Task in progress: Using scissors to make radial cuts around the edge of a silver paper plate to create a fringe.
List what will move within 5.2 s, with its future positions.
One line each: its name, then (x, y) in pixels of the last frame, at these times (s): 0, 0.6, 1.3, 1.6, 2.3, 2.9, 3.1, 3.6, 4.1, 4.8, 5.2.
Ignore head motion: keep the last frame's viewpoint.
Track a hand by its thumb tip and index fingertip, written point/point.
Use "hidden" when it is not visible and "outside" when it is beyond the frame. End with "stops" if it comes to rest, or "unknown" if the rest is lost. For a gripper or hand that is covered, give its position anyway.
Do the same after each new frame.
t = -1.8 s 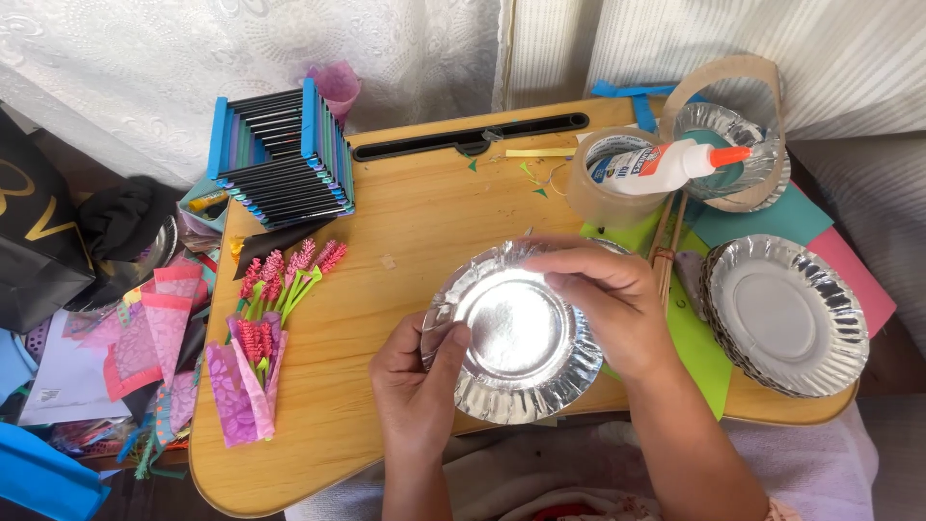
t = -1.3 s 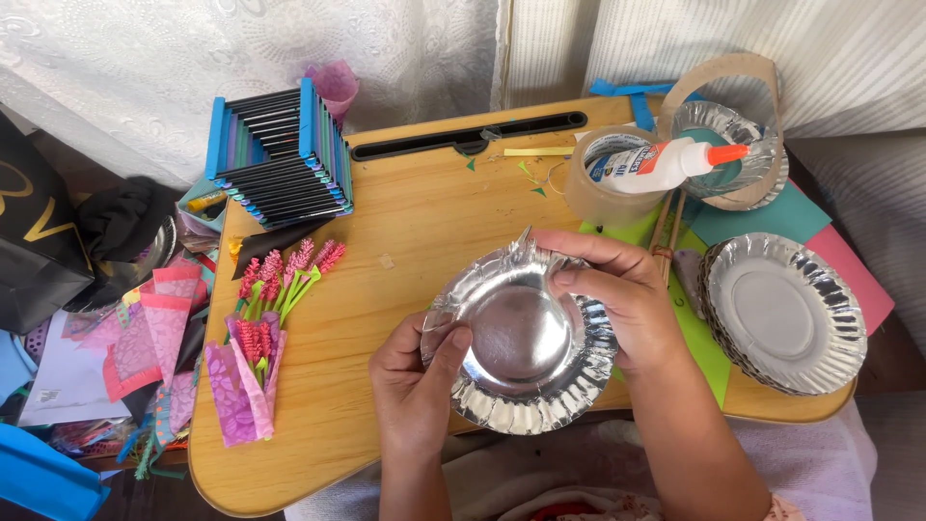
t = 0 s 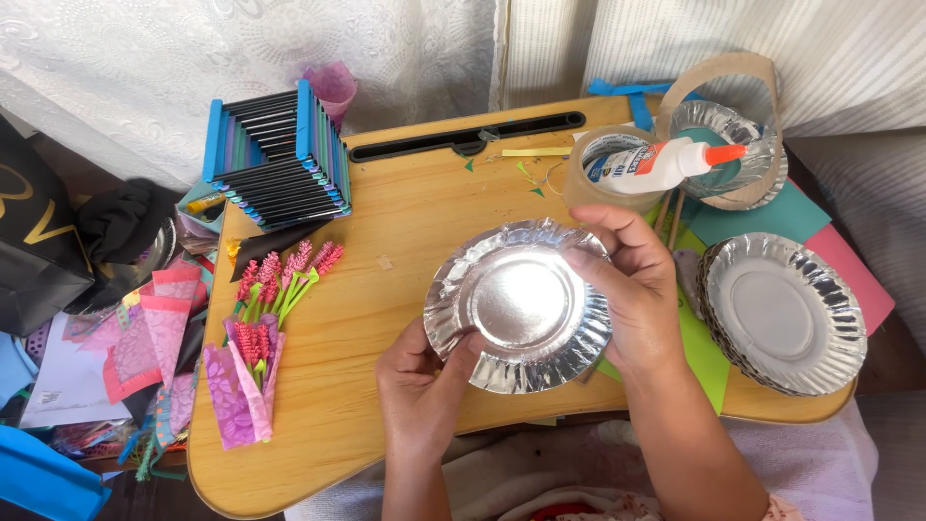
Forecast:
silver paper plate: (518, 305) (506, 262) (517, 232) (526, 210) (543, 198) (507, 198) (509, 219) (510, 225) (519, 228) (642, 139) (644, 140)
green-handled scissors: hidden (471, 360) (478, 320) (482, 356) (490, 375) (413, 291) (425, 281) (418, 298) (430, 299) (529, 333) (559, 333)
left hand: (478, 337)/(472, 317) (423, 327)/(440, 306) (485, 361)/(463, 342) (478, 420)/(452, 382) (476, 434)/(458, 410) (492, 322)/(441, 284) (495, 303)/(444, 276) (500, 316)/(448, 301) (511, 318)/(462, 295) (556, 378)/(540, 324) (572, 385)/(557, 320)
right hand: (571, 256)/(579, 213) (542, 265)/(591, 169) (546, 261)/(564, 205) (555, 256)/(580, 193) (574, 248)/(605, 185) (547, 268)/(572, 193) (555, 264)/(553, 219) (548, 266)/(562, 219) (549, 261)/(565, 211) (590, 240)/(628, 189) (595, 244)/(641, 183)

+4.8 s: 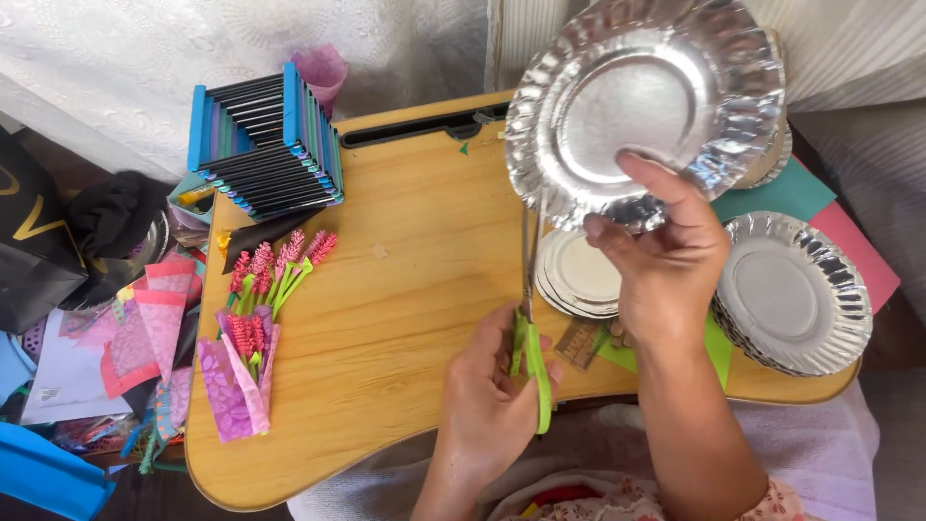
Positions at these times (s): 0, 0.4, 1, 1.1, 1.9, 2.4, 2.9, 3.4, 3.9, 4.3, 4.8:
silver paper plate: (641, 113) (643, 114) (633, 124) (629, 127) (631, 131) (629, 131) (631, 131) (628, 130) (628, 130) (640, 128) (636, 126)
green-handled scissors: (527, 318) (557, 317) (566, 306) stops
left hand: (555, 363)/(538, 309) (571, 370)/(555, 304) (585, 356)/(558, 286) (585, 354)/(558, 285) (584, 354)/(557, 283) (582, 353)/(554, 281) (582, 356)/(552, 279) (568, 356)/(547, 281) (559, 358)/(551, 287) (573, 363)/(555, 285) (564, 357)/(556, 288)
right hand: (587, 221)/(627, 166) (593, 224)/(640, 159) (597, 235)/(627, 175) (596, 239)/(624, 179) (596, 244)/(624, 182) (589, 243)/(621, 181) (588, 246)/(625, 183) (585, 243)/(623, 183) (585, 246)/(624, 184) (593, 240)/(631, 182) (592, 240)/(631, 179)

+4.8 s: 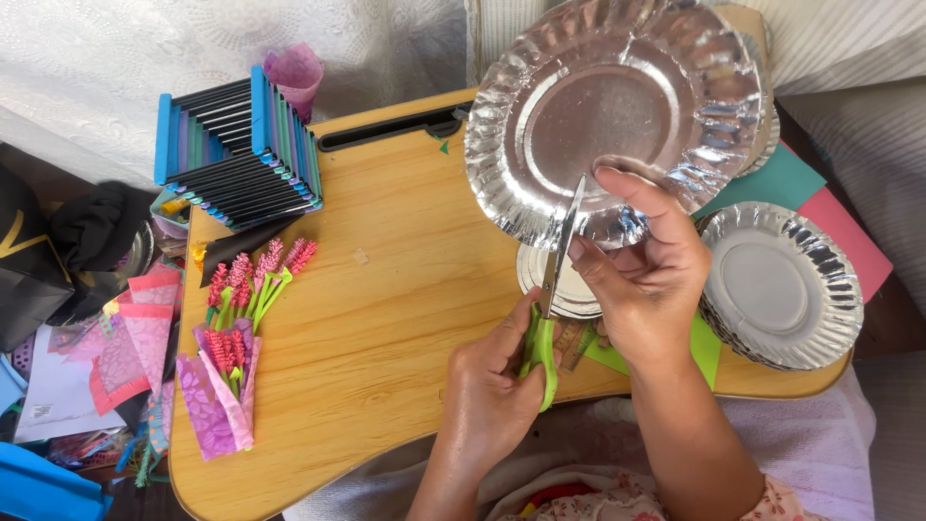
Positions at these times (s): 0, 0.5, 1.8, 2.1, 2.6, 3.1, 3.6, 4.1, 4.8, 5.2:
left hand: (547, 360)/(537, 290) (555, 362)/(536, 288) (543, 368)/(542, 295) (562, 365)/(541, 293) (566, 371)/(543, 294) (569, 369)/(546, 293) (544, 367)/(546, 294) (552, 362)/(550, 291) (568, 350)/(551, 285) (562, 361)/(537, 280)
right hand: (570, 241)/(606, 177) (569, 240)/(601, 180) (574, 237)/(613, 172) (572, 236)/(615, 169) (577, 233)/(624, 164) (579, 233)/(626, 164) (580, 233)/(623, 164) (578, 235)/(619, 165) (576, 235)/(616, 166) (569, 243)/(604, 174)

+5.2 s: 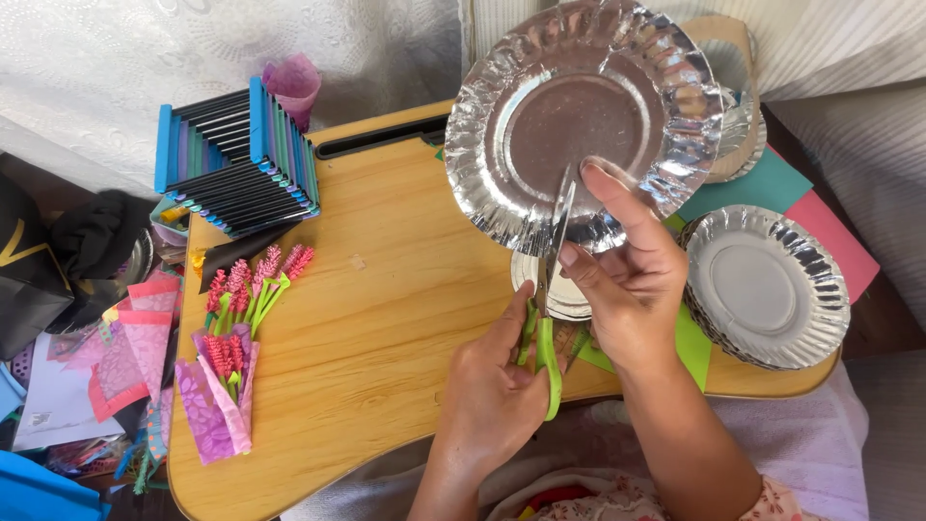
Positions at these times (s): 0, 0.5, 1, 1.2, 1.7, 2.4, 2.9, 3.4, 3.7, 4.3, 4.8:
left hand: (555, 362)/(530, 283) (559, 364)/(534, 288) stops

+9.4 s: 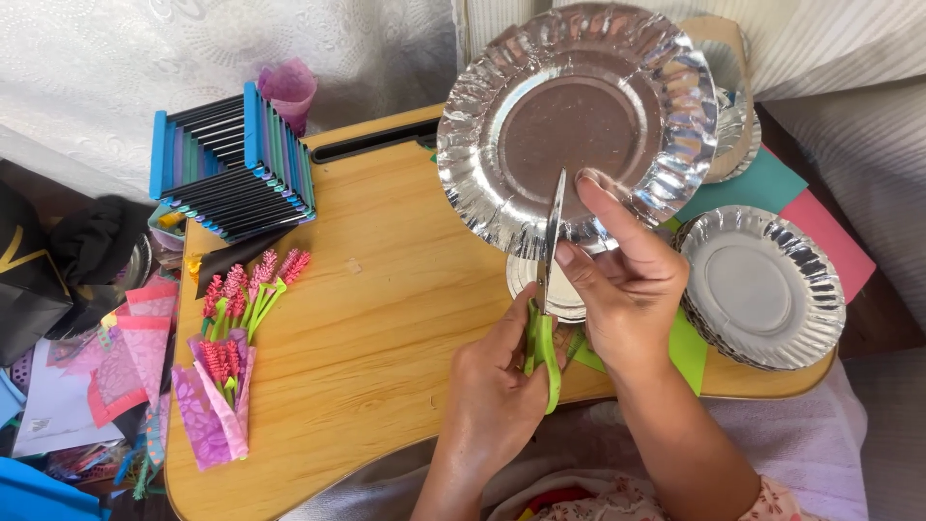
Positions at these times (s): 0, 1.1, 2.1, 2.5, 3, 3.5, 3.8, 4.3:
silver paper plate: (574, 133) (591, 125) (583, 127) (592, 124) (595, 123) (592, 122) (588, 125) (585, 126)
left hand: (549, 358)/(537, 284) (553, 364)/(539, 289) (564, 366)/(539, 286) (565, 374)/(537, 292) (542, 368)/(545, 297) (558, 353)/(542, 293) (563, 367)/(539, 289) (553, 362)/(523, 281)

